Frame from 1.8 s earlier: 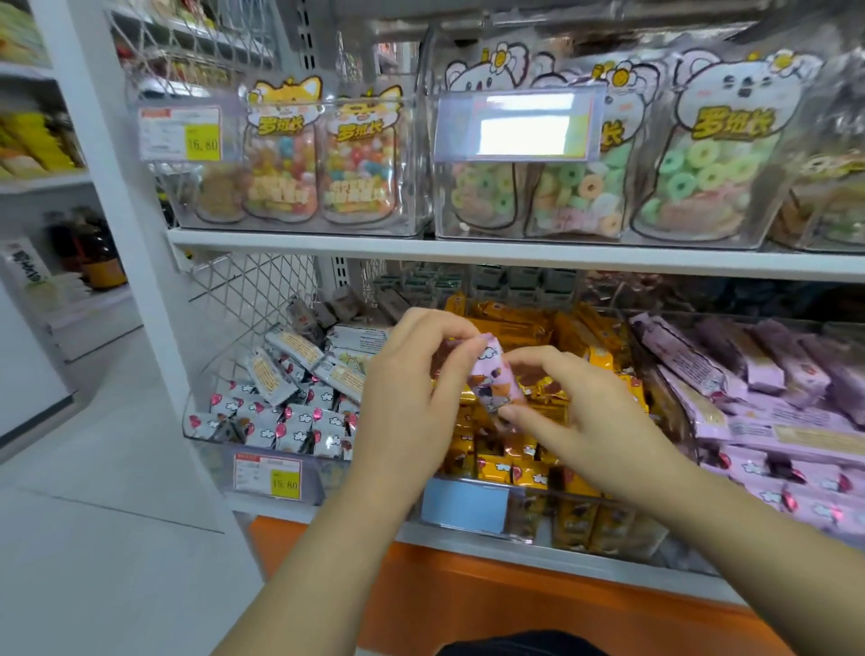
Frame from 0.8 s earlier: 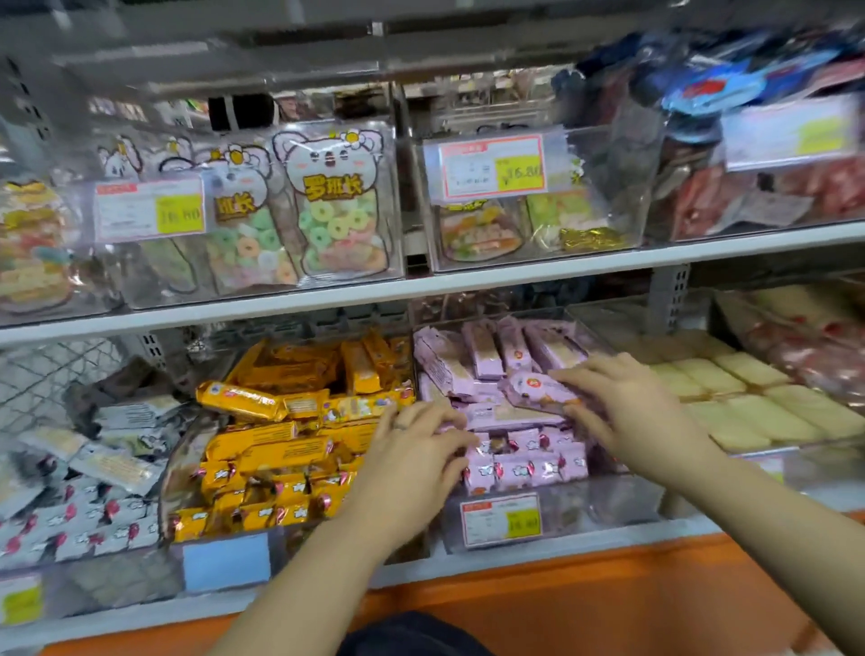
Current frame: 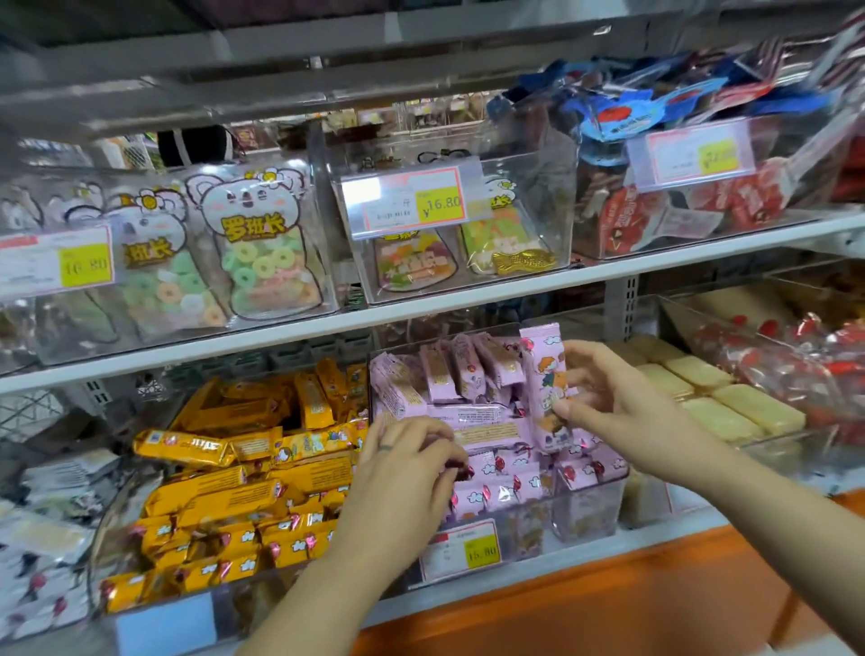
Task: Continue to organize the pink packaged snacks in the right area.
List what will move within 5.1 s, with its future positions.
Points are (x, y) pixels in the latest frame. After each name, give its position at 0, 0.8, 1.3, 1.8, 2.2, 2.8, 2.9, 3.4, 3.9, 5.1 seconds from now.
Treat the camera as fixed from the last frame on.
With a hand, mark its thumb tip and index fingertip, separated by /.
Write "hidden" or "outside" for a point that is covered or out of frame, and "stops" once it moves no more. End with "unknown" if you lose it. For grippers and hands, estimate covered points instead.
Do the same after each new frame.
pink snack packet: (546, 385) (566, 419) (549, 431) (550, 449) (530, 483) (530, 483) (530, 483) (530, 483) hidden hidden
pink snack packet: (484, 434) (484, 434) (484, 434) (484, 434) (484, 434) (484, 434) (484, 434) (484, 434) (459, 441) (460, 517)
left hand: (458, 460)/(473, 450) (517, 488)/(513, 470) (514, 479)/(508, 471) (492, 440)/(494, 427) (453, 476)/(450, 462) (454, 496)/(462, 461) (461, 504)/(465, 464) (470, 490)/(457, 462) (433, 492)/(439, 461) (416, 480)/(403, 439)
right hand: (550, 400)/(544, 346) (561, 432)/(570, 386) (547, 447)/(542, 391) (538, 464)/(523, 407) (550, 500)/(541, 479) (547, 489)/(533, 476) (535, 467)/(520, 462) (535, 458)/(525, 465) (479, 430)/(473, 419) (428, 482)/(422, 525)

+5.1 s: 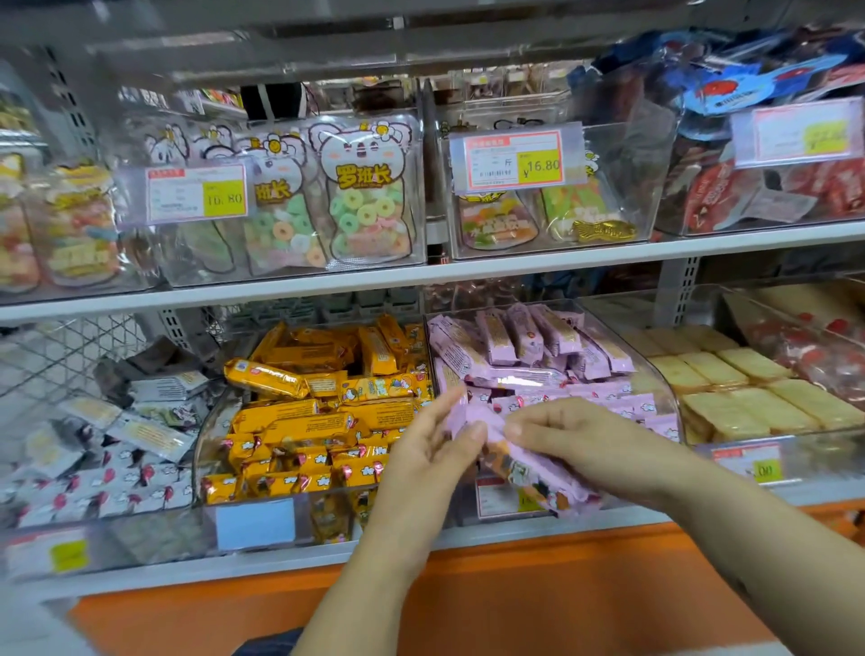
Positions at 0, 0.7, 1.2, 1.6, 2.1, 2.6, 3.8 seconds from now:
pink snack packet: (520, 460) (517, 383) (493, 397) (477, 406) (464, 438) hidden hidden
left hand: (492, 418)/(475, 384) (422, 425)/(445, 410) (438, 443)/(456, 407) (434, 439)/(454, 410) (457, 426)/(469, 411) (458, 472)/(458, 466) (457, 397)/(457, 393)
right hand: (499, 423)/(493, 458) (534, 365)/(540, 331) (506, 369)/(515, 345) (480, 383)/(492, 364) (460, 450)/(466, 438) (464, 459)/(459, 455) (488, 411)/(484, 414)

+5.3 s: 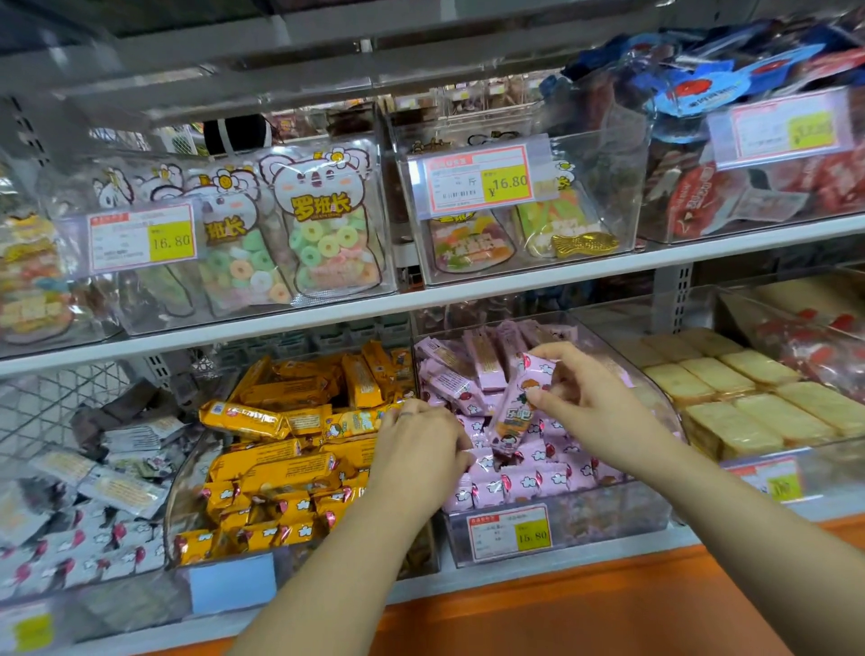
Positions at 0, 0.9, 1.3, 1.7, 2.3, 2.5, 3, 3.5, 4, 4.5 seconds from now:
pink snack packet: (520, 402) (525, 447) hidden hidden hidden hidden hidden hidden hidden hidden
pink snack packet: (608, 361) (608, 361) (608, 361) (608, 361) (608, 361) (608, 361) (593, 350) (645, 350) (668, 352) (640, 375)
left hand: (481, 442)/(472, 436) (514, 467)/(522, 447) (519, 476)/(514, 438) (517, 479)/(515, 445) (566, 441)/(565, 432) (574, 417)/(576, 411) (572, 397)/(574, 392) (571, 397)/(578, 382) (593, 419)/(594, 409) (586, 405)/(586, 409)
right hand: (523, 388)/(521, 354) (528, 459)/(519, 440) (528, 481)/(520, 449) (531, 484)/(518, 447) (599, 446)/(609, 432) (623, 393)/(612, 383) (606, 368)/(589, 345) (647, 350)/(655, 335) (681, 355)/(685, 332) (638, 350)/(626, 338)

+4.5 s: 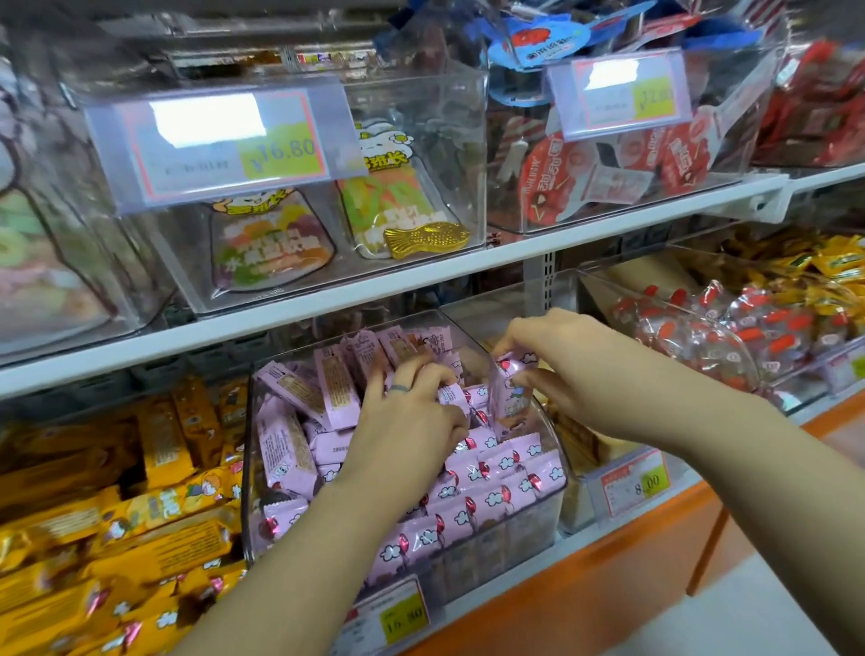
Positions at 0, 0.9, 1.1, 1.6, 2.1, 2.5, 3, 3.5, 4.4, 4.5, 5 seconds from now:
pink snack packet: (511, 392) (489, 411) hidden hidden hidden hidden hidden hidden hidden hidden hidden
pink snack packet: (285, 445) (285, 445) (285, 445) (285, 445) (259, 445) (227, 442) (209, 454) (237, 443) (276, 452) hidden hidden
pink snack packet: hidden hidden hidden hidden (402, 418) (423, 383) (464, 403) (512, 409) stops
left hand: (461, 425)/(462, 429) (468, 415)/(471, 406) (422, 425)/(435, 405) (316, 492)/(297, 419) (270, 433)/(282, 419) (202, 425)/(217, 418) (200, 424)/(209, 418) (193, 405)/(201, 398) (289, 462)/(279, 488) (286, 474)/(283, 482) (280, 461)/(307, 425)
right hand: (506, 362)/(492, 349) (494, 409)/(474, 411) (482, 435)/(468, 424) (357, 471)/(324, 437) (373, 460)/(377, 418) (404, 438)/(412, 405) (398, 421)/(404, 380) (275, 458)/(269, 408) (324, 461)/(325, 477) (333, 459)/(335, 478) (386, 398)/(362, 374)

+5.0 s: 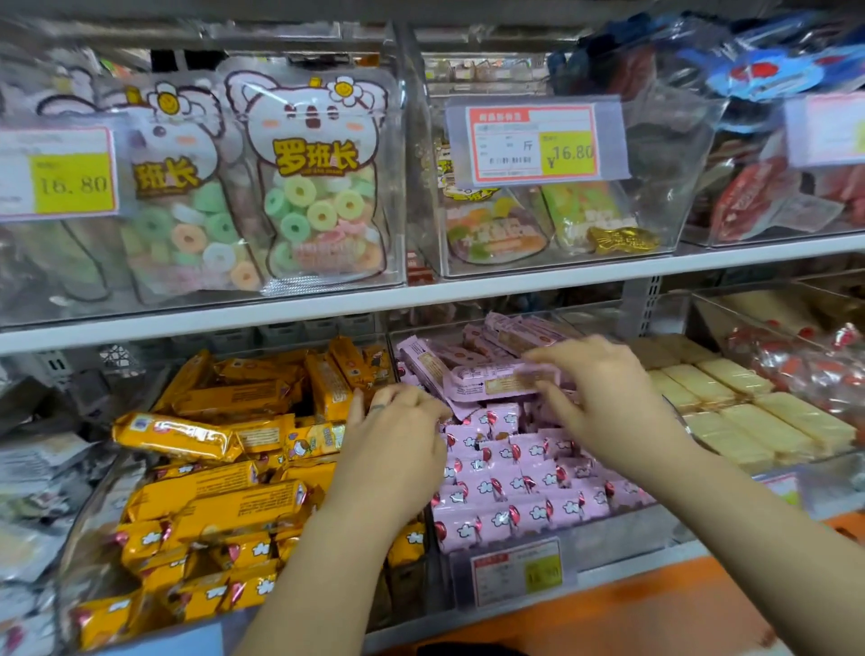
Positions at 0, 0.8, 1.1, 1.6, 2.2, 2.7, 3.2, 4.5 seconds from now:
pink snack packet: (503, 381) (582, 393) (548, 393) (552, 360) (573, 340) (541, 369) (502, 406) hidden
pink snack packet: (613, 418) (613, 418) (613, 418) (613, 418) (613, 418) (613, 418) (613, 418) (572, 390)
left hand: (438, 417)/(457, 392) (504, 381)/(502, 368) (518, 378)/(490, 366) (505, 361)/(479, 346) (492, 401)/(493, 391) (479, 393)/(476, 403) (480, 385)/(482, 388) (475, 410)/(475, 418)
right hand: (539, 378)/(518, 354) (565, 424)/(562, 377) (538, 454)/(523, 414) (554, 374)/(568, 342) (554, 354)/(573, 323) (523, 388)/(526, 356) (475, 422)/(470, 396) (596, 379)/(595, 367)

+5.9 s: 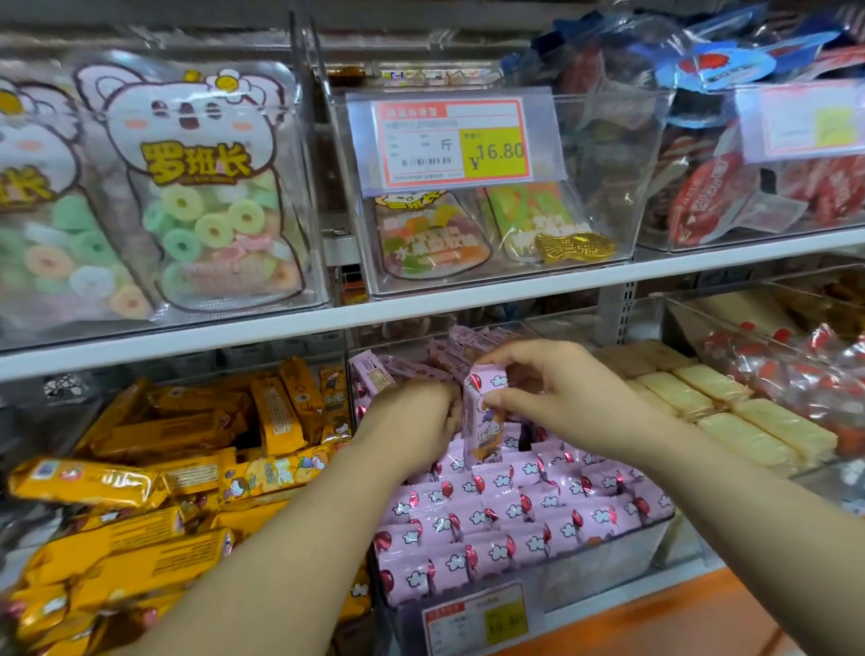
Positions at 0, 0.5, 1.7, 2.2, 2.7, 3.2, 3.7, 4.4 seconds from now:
pink snack packet: (484, 414) (486, 424) (490, 439) (482, 453) hidden hidden hidden hidden
left hand: (448, 409)/(449, 414) (458, 400)/(455, 403) (462, 389)/(455, 397) (461, 429)/(462, 427) (484, 450)/(486, 431) (480, 434)/(470, 430) (475, 437)/(476, 441) (462, 424)/(457, 397)
right hand: (481, 394)/(469, 368) (481, 404)/(481, 382) (479, 441)/(480, 428) (483, 446)/(518, 468) (500, 428)/(502, 408) (517, 384)/(523, 389) (506, 401)/(492, 397) (494, 420)/(487, 410)

